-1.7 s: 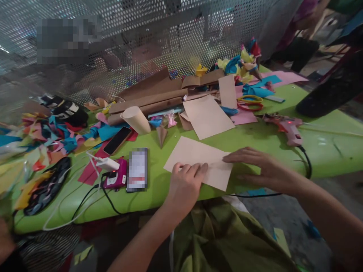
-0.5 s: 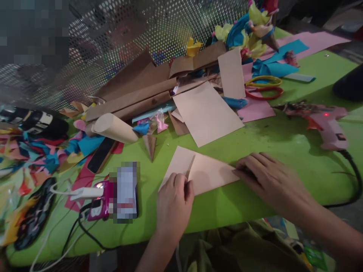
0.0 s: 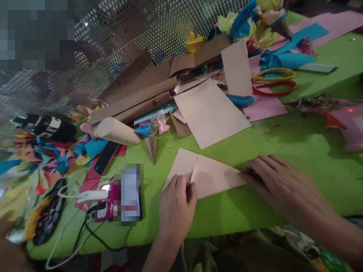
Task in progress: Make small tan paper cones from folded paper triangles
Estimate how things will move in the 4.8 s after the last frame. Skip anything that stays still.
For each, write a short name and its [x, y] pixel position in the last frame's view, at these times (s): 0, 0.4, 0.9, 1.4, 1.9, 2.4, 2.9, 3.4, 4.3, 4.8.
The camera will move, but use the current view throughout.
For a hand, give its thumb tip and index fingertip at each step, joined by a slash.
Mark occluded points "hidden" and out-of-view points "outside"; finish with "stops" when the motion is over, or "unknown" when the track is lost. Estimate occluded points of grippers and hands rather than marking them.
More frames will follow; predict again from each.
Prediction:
tan paper sheet folded into a triangle: [203, 174] [202, 173] [195, 172] [199, 171] [199, 172] [196, 171] [196, 171] [199, 172] [199, 179] [201, 180]
left hand: [187, 185]/[189, 192] [188, 185]/[190, 183] [214, 197]/[216, 175] [237, 215]/[240, 181] [239, 215]/[241, 180] [236, 214]/[239, 180] [238, 215]/[239, 179] [236, 223]/[233, 184] [195, 235]/[190, 204] [193, 232]/[189, 205]
right hand: [243, 173]/[245, 178] [243, 173]/[243, 173] [242, 170]/[245, 175] [279, 167]/[268, 165] [267, 177]/[256, 174] [257, 172]/[259, 178] [270, 174]/[262, 174] [252, 214]/[236, 189] [240, 217]/[223, 193] [239, 180]/[230, 171]

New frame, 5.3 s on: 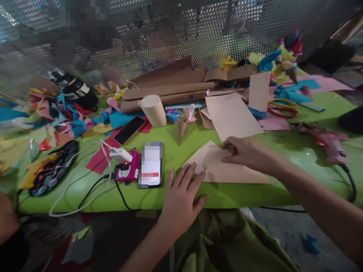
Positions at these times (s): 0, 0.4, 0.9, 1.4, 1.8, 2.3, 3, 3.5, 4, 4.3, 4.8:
tan paper sheet folded into a triangle: [221, 165] [219, 156] [226, 134] [230, 147] [224, 144] [225, 171] [214, 183] [215, 179] [213, 178] [213, 176] [214, 172]
left hand: [203, 193]/[205, 174] [197, 175]/[189, 151] [202, 135]/[200, 138] [197, 139]/[196, 145] [211, 142]/[209, 141] [224, 158]/[243, 151] [205, 171]/[220, 161] [212, 175]/[221, 168] [202, 194]/[208, 181] [205, 210]/[207, 185] [194, 185]/[201, 187]
right hand: [225, 158]/[224, 151] [223, 149]/[220, 132] [243, 126]/[245, 118] [238, 134]/[240, 133] [238, 142]/[237, 137] [264, 156]/[241, 153] [257, 169]/[240, 168] [249, 195]/[231, 177] [252, 193]/[240, 186] [253, 187]/[242, 184] [252, 206]/[236, 182]

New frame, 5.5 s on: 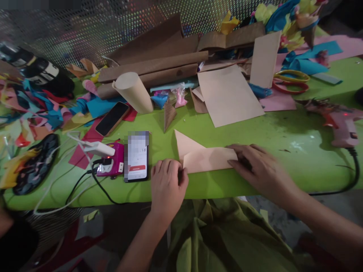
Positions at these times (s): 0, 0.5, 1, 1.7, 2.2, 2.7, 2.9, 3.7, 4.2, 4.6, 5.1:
tan paper sheet folded into a triangle: [201, 156] [200, 155] [201, 156] [212, 153] [225, 173] [244, 224] [253, 269] outside [262, 258] [293, 218] [273, 222]
left hand: [180, 168]/[181, 174] [184, 171]/[197, 166] [189, 173]/[193, 165] [188, 137]/[185, 139] [205, 161]/[191, 149] [228, 210]/[210, 183] [260, 236]/[242, 202] [274, 237]/[246, 214] [267, 226]/[248, 210] [216, 195]/[210, 186] [253, 204]/[230, 194]
right hand: [232, 159]/[225, 151] [238, 163]/[216, 158] [233, 172]/[221, 170] [274, 139]/[266, 125] [307, 152]/[284, 132] [352, 231]/[301, 201] unknown

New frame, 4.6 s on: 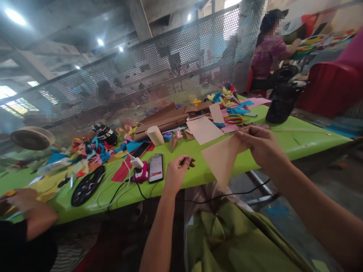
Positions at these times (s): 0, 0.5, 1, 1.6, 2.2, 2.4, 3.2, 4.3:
tan paper sheet folded into a triangle: [222, 159] [217, 163] [218, 161] [197, 149] [202, 157] [201, 158] [200, 158] [198, 162]
blue utility knife: [220, 125] [220, 125] [220, 125] [220, 125] [220, 125] [219, 125] [235, 123] [248, 166]
left hand: [193, 157]/[195, 162] [205, 155]/[203, 162] [205, 155]/[203, 162] [189, 157]/[195, 151] [207, 173]/[207, 161] [210, 175]/[209, 162] [203, 166]/[205, 151] [199, 165]/[195, 167]
right hand: [234, 133]/[238, 136] [229, 137]/[231, 141] [231, 130]/[234, 136] [220, 147]/[218, 145] [225, 136]/[221, 133] [218, 125]/[218, 123] [237, 130]/[234, 128] [250, 171]/[244, 164]

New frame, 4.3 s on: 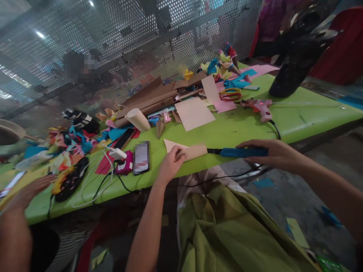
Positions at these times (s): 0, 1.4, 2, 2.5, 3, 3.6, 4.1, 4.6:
blue utility knife: [241, 153] [239, 161] [238, 162] [230, 164] [230, 164] [228, 166] [220, 166] [221, 167]
right hand: [242, 159]/[236, 149] [245, 166]/[238, 157] [244, 166]/[238, 157] [237, 168]/[231, 160] [236, 168]/[230, 160] [232, 170]/[227, 162] [228, 170]/[223, 163] [228, 170]/[223, 162]

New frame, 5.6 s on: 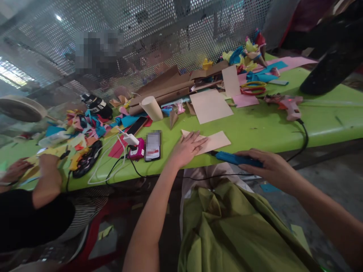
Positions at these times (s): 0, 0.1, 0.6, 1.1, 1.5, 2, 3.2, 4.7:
tan paper sheet folded into a triangle: [204, 141] [204, 141] [204, 141] [204, 141] [204, 141] [197, 141] [189, 130] [177, 113]
blue utility knife: [235, 159] [234, 159] [227, 161] [224, 162] [224, 162] [223, 103] [215, 102] [215, 100]
left hand: [201, 147]/[207, 138] [201, 147]/[207, 138] [203, 147]/[208, 137] [201, 145]/[206, 137] [199, 143]/[204, 134] [198, 146]/[195, 134] [188, 129]/[186, 127] [181, 126]/[179, 130]
right hand: [238, 165]/[232, 158] [236, 164]/[231, 158] [230, 167]/[225, 160] [225, 167]/[220, 160] [228, 169]/[222, 162] [222, 104]/[226, 105] [218, 101]/[220, 95] [204, 133]/[201, 128]

